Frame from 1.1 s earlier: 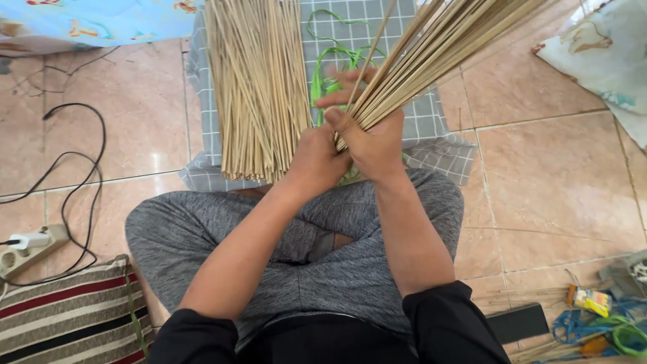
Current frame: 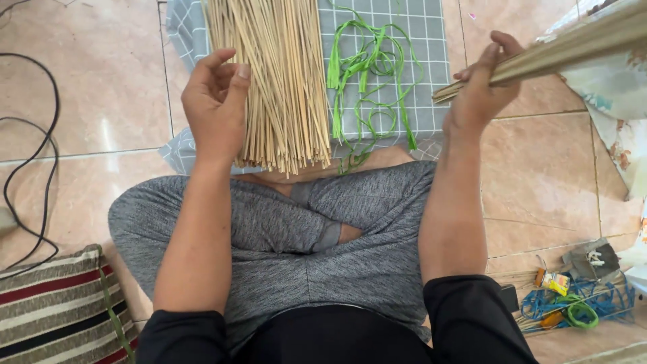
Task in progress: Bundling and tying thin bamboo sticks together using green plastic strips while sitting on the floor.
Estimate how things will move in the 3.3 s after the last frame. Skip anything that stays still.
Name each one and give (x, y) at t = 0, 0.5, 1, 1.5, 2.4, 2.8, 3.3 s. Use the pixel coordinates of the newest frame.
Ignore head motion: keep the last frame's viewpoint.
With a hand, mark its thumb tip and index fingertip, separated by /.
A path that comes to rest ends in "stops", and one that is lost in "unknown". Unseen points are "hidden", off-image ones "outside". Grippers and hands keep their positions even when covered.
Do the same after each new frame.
large bundle of thin bamboo sticks: (566, 51) (534, 41) (522, 37) (521, 39) (452, 59) (385, 53) (392, 59)
small bunch of thin bamboo sticks: hidden hidden hidden hidden (346, 57) (356, 55) (362, 57)
left hand: (247, 70)/(236, 52) (276, 55)/(247, 62) (269, 53)/(266, 69) (264, 57)/(262, 51) (353, 86)/(352, 63) (358, 81)/(371, 56) (372, 94)/(376, 61)
right hand: (485, 48)/(491, 34) (454, 64)/(452, 53) (454, 65)/(451, 55) (456, 64)/(453, 55) (389, 116)/(380, 100) (345, 130)/(348, 108) (357, 135)/(353, 133)

